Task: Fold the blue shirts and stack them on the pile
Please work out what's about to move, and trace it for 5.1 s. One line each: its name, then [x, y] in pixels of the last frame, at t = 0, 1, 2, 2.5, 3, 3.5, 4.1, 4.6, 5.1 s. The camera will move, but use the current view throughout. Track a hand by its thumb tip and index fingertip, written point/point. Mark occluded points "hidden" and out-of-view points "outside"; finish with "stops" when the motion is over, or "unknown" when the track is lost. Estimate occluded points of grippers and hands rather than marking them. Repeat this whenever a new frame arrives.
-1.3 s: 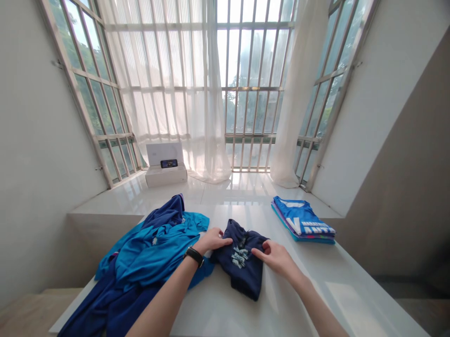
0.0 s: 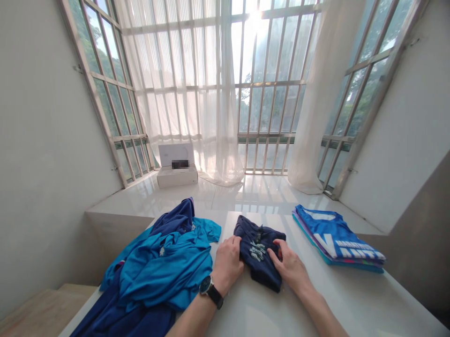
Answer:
navy T-shirt with pale print: [259, 252] [257, 254] [253, 266] [261, 279] [260, 279] [261, 283] [263, 290] stops
left hand: [237, 259]/[243, 241] [240, 263]/[243, 237] [229, 247]/[237, 239] [250, 258]/[249, 244] [247, 259]/[250, 247] [247, 262]/[252, 249] stops
right hand: [270, 248]/[272, 245] [269, 250]/[271, 248] [270, 256]/[273, 259] [283, 258]/[276, 237] [277, 258]/[267, 240] [280, 260]/[261, 247] [274, 265]/[264, 252] [272, 268]/[274, 273] [277, 269]/[274, 269]

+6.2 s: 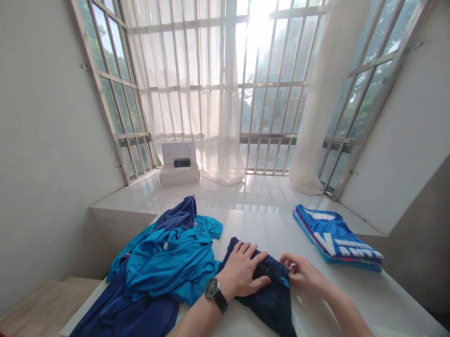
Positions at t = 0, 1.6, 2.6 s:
navy T-shirt with pale print: [267, 290] [275, 296] [274, 301]
left hand: [273, 283]/[269, 254] [262, 268]/[259, 246] [266, 275]/[267, 259]

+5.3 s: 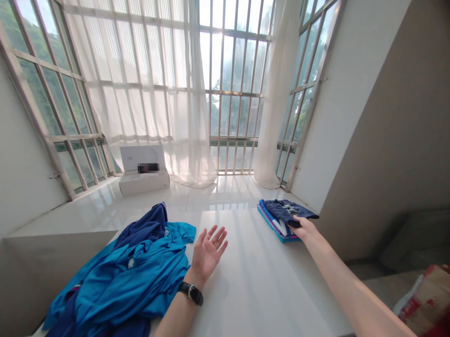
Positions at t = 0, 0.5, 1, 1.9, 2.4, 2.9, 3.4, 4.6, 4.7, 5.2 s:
turquoise marathon T-shirt: [134, 276] [134, 276] [134, 276] [145, 278] [212, 270] [228, 261] [223, 257] [241, 262] [241, 262] [226, 270]
left hand: [208, 229]/[215, 225] [209, 228]/[218, 225] [223, 235]/[229, 235] [190, 242]/[191, 246] [216, 222]/[215, 230] [218, 264]/[216, 256] [190, 223]/[196, 226] [200, 236]/[201, 241] [203, 235]/[203, 241] [222, 245]/[222, 251]
right hand: [289, 205]/[287, 206] [307, 216]/[316, 213] [277, 222]/[295, 220] [228, 241]/[223, 234] [232, 242]/[230, 243] [259, 218]/[261, 216] [263, 218]/[265, 216] [275, 217]/[276, 223] [271, 216]/[272, 221] [227, 246]/[227, 243]

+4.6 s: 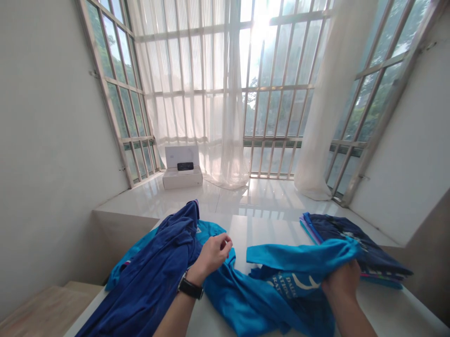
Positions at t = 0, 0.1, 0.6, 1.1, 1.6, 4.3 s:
turquoise marathon T-shirt: [281, 288] [282, 289] [262, 294] [263, 293] [257, 283] outside
left hand: [231, 242]/[232, 248] [235, 242]/[235, 248] [256, 259]/[256, 266] [249, 248]/[254, 250] [220, 232]/[220, 229] [143, 214]/[148, 212]
right hand: [332, 240]/[333, 249] [325, 238]/[325, 245] [263, 262]/[262, 258] [262, 265]/[268, 268] [281, 251]/[287, 253] unknown

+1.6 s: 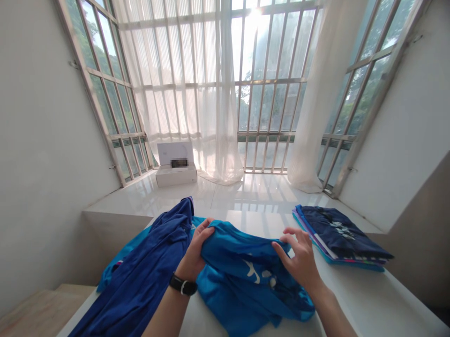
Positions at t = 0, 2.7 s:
turquoise marathon T-shirt: [250, 276] [248, 325]
left hand: [213, 228]/[213, 224] [131, 213]/[136, 211]

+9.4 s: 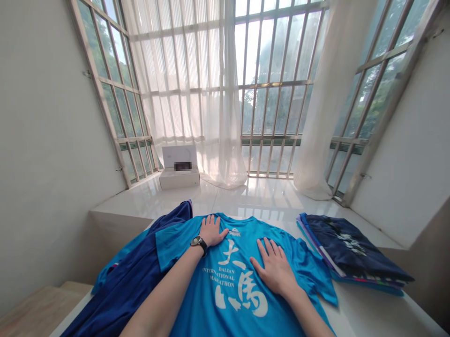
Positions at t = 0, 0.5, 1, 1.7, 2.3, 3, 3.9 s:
turquoise marathon T-shirt: [233, 279] [233, 279] [233, 281] [232, 280] [232, 284] [227, 286] [229, 288]
left hand: [228, 228]/[219, 217] [183, 230]/[180, 222] [171, 228]/[168, 227] [186, 236]/[182, 228] [178, 236]/[172, 233] [167, 215]/[170, 213] [247, 248]/[241, 233]

